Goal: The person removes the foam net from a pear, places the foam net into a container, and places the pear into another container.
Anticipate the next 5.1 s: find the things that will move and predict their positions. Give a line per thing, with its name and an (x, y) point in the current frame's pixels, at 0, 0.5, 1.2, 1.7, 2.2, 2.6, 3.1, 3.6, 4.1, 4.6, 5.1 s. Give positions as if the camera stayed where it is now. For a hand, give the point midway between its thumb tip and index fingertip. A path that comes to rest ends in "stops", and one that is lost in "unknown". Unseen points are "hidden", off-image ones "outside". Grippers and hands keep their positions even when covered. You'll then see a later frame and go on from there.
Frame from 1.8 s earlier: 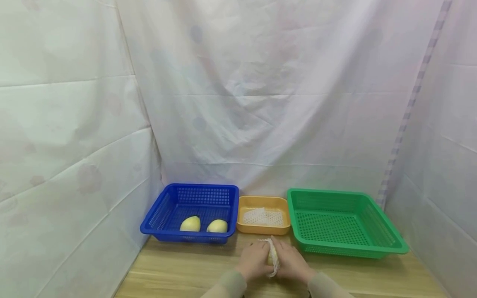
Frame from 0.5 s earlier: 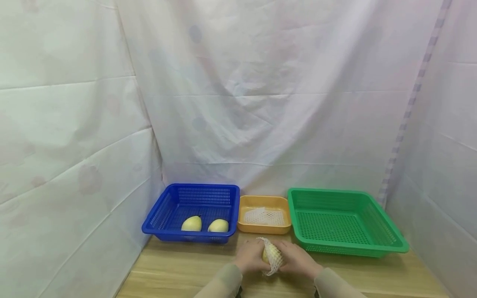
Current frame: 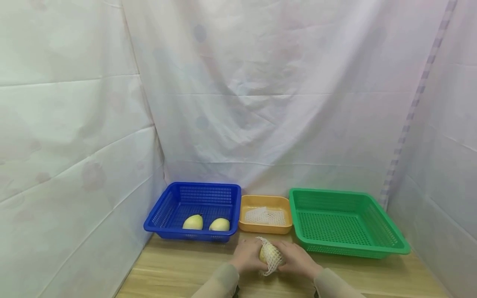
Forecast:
yellow pear: (268, 255) (267, 254) (267, 254) (267, 254) (266, 254) (265, 254) (263, 254) (262, 253) (262, 253) stops

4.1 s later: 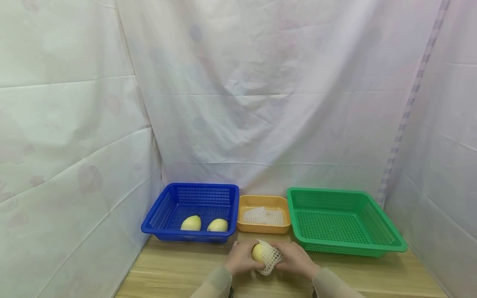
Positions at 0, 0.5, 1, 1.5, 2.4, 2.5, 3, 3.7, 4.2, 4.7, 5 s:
yellow pear: (260, 253) (259, 254) (256, 254) (252, 254) (246, 255) (246, 256) (244, 255) stops
white foam net: (271, 257) (270, 257) (269, 257) (269, 255) (270, 254) (270, 255) (268, 256) (268, 257) (268, 236) (269, 208) (268, 201)
left hand: (264, 259) (263, 259) (260, 259) (256, 259) (247, 259) (247, 258) (245, 258) stops
right hand: (273, 258) (272, 258) (275, 257) (276, 257) (278, 256) (278, 256) (272, 257) (273, 254) (275, 231) (276, 205) (274, 199)

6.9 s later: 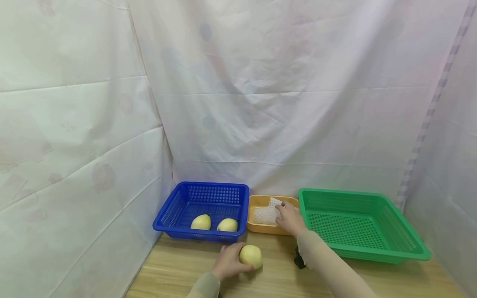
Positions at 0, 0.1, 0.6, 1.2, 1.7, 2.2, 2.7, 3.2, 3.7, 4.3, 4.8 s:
white foam net: (276, 205) (276, 205) (281, 211) stops
right hand: (275, 214) (273, 215) (268, 224) (267, 224) (270, 221) (281, 219) (296, 226) (306, 234) (310, 245) stops

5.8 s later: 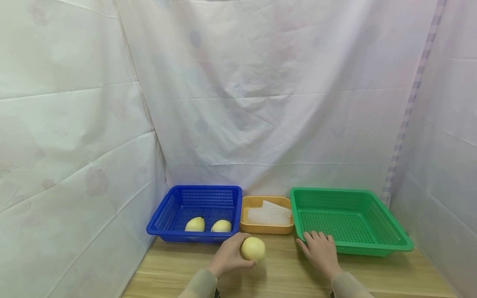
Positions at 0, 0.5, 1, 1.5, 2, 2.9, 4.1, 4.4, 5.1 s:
yellow pear: (253, 249) (254, 243) (252, 241) (247, 235) (239, 227) (232, 213) (219, 197) stops
left hand: (254, 252) (256, 247) (253, 244) (247, 238) (240, 229) (231, 214) (218, 199) stops

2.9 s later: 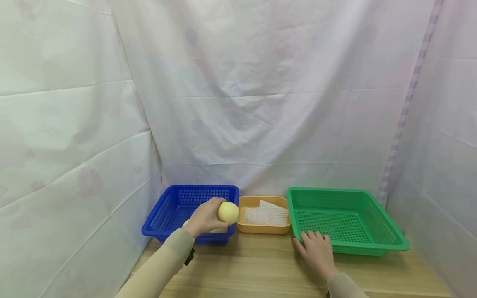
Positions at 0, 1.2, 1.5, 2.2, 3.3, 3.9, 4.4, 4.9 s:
yellow pear: (228, 213) (215, 197) (213, 196) (213, 197) (212, 199) (212, 204) (212, 209) (210, 213)
left hand: (228, 215) (215, 199) (212, 198) (211, 199) (211, 199) (211, 207) (211, 211) (209, 213)

